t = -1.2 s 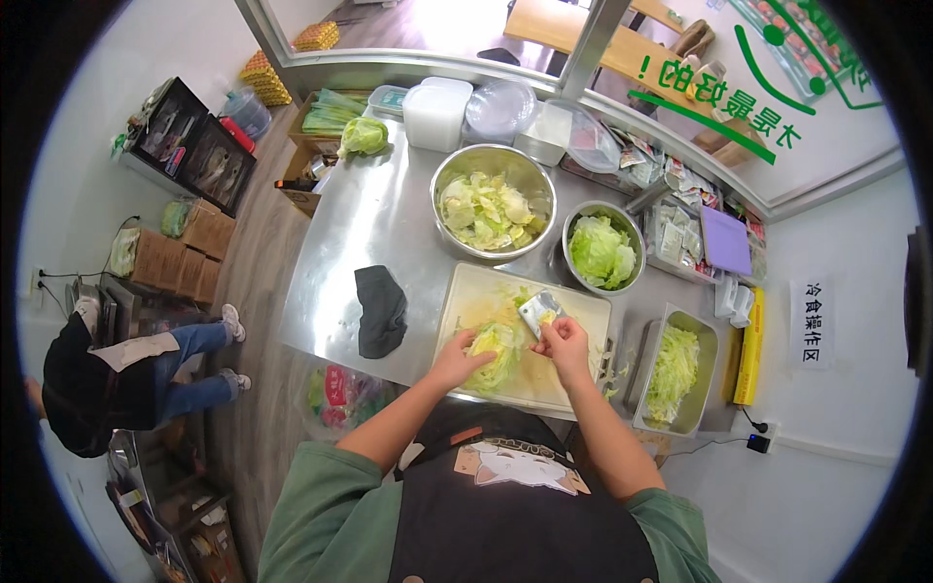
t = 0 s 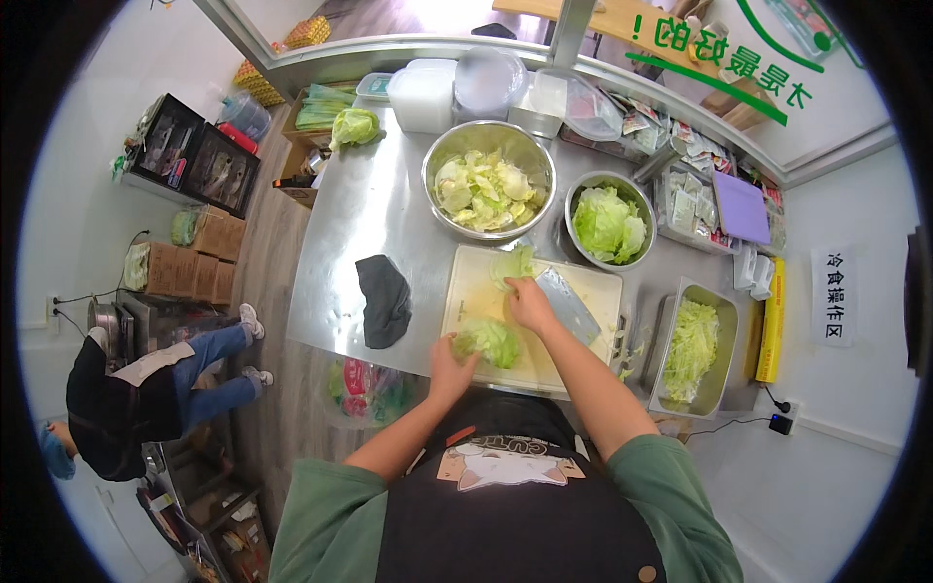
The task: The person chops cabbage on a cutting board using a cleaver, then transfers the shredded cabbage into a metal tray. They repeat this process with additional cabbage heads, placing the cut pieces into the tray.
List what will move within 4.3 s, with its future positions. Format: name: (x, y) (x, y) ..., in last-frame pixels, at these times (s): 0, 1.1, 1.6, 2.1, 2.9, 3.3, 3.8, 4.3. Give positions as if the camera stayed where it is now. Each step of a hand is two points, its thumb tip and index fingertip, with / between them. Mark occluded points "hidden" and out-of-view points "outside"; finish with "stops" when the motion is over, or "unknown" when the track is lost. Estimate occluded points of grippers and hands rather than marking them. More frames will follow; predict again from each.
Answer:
steel cleaver: (569, 306) (559, 306) (552, 328) (533, 334) (522, 314) stops
pale green cabbage chunk: (488, 343) (510, 340) (514, 335) (517, 340) stops
left hand: (475, 355)/(455, 334) (504, 339)/(501, 330) (512, 347)/(504, 325) (507, 336)/(507, 325) stops
right hand: (512, 294)/(507, 282) (570, 361)/(578, 333) (560, 385)/(568, 363) (544, 390)/(551, 380) (530, 373)/(539, 369) stops

